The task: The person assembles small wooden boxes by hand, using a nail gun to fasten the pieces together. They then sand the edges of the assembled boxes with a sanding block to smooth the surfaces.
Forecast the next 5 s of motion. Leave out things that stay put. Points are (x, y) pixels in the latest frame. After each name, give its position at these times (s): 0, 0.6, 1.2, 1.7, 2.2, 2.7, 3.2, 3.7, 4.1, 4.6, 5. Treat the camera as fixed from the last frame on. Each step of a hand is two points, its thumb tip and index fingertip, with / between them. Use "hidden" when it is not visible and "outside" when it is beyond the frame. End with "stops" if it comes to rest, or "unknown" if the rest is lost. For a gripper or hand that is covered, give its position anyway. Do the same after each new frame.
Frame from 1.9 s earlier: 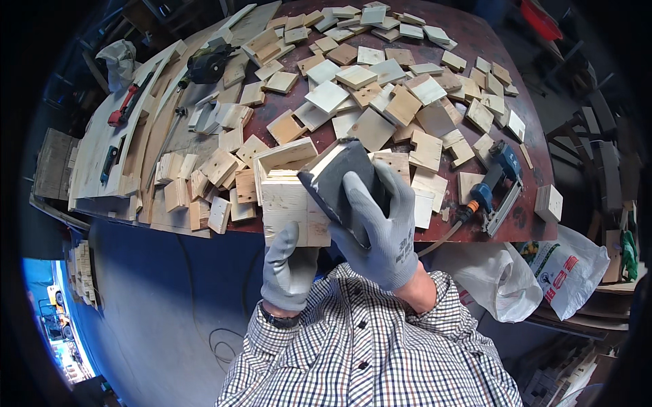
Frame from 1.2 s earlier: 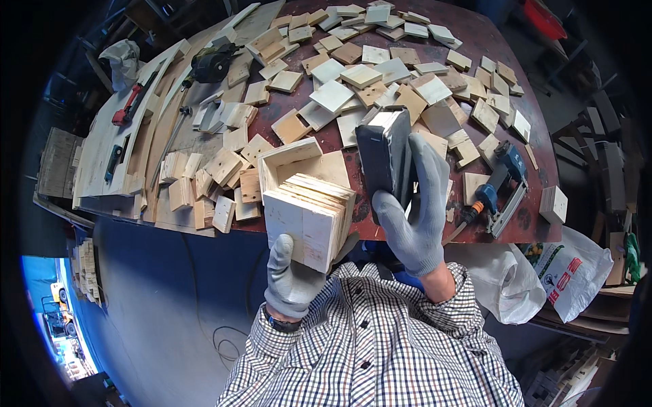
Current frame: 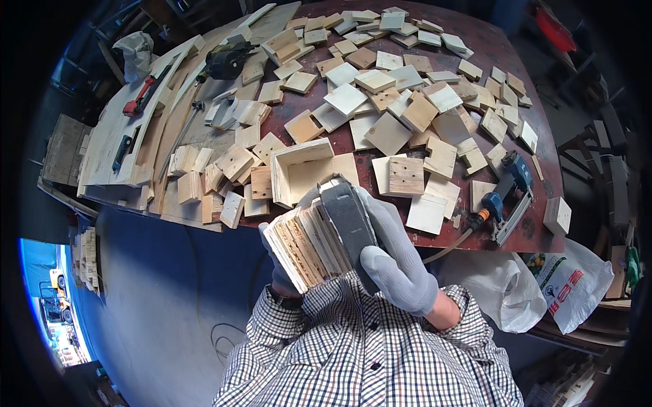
layered plywood block: (308, 245) (273, 250) (248, 218) (300, 242) (296, 232) (312, 242) (260, 211) (263, 203) (295, 202) (297, 201) (295, 196)
dark gray sanding block: (350, 230) (385, 228) (375, 241) (323, 194) (336, 209) (348, 212) (376, 214) (354, 251) (359, 195) (390, 167) (375, 216)
left hand: (254, 229)/(312, 192) (208, 272)/(261, 180) (230, 202)/(257, 169) (249, 230)/(296, 194) (236, 218)/(287, 187) (253, 233)/(301, 194) (242, 205)/(282, 181) (248, 199)/(285, 175) (296, 209)/(314, 185) (339, 211)/(316, 178) (295, 209)/(299, 181)
right hand: (366, 259)/(361, 197) (408, 255)/(392, 203) (390, 262)/(384, 213) (341, 229)/(336, 162) (361, 235)/(348, 171) (365, 217)/(349, 179) (393, 235)/(381, 187) (379, 268)/(364, 213) (358, 240)/(392, 164) (381, 201)/(407, 150) (368, 249)/(374, 208)

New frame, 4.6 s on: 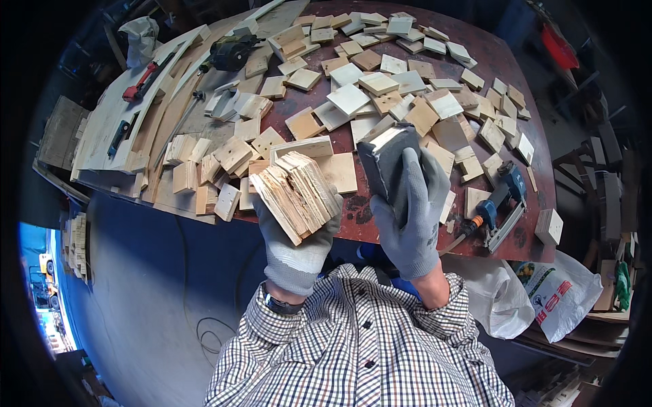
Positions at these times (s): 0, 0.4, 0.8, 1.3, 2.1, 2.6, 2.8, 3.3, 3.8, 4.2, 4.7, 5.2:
layered plywood block: (294, 196) (293, 192) (316, 207) (312, 194) (311, 195) (307, 194) (314, 199) (317, 214) (271, 201) (280, 198) (287, 226) (273, 217)
dark gray sanding block: (390, 168) (372, 215) (330, 135) (358, 185) (393, 161) (347, 212) (375, 183) (375, 224) (359, 243) (343, 199) (344, 223) (373, 231)
left hand: (336, 209)/(315, 175) (292, 205)/(297, 178) (355, 222)/(328, 178) (284, 191)/(320, 177) (272, 190)/(317, 172) (328, 224)/(328, 187) (296, 208)/(318, 184) (260, 202)/(311, 181) (298, 208)/(260, 176) (250, 219)/(245, 177) (250, 206)/(287, 181) (255, 261)/(234, 164)
right hand: (378, 200)/(408, 152) (362, 248)/(371, 207) (327, 190)/(323, 136) (355, 224)/(357, 183) (382, 197)/(392, 157) (355, 234)/(336, 225) (375, 211)/(372, 189) (394, 243)/(378, 196) (379, 248)/(359, 216) (347, 250)/(358, 186) (358, 266)/(355, 198) (393, 238)/(376, 201)

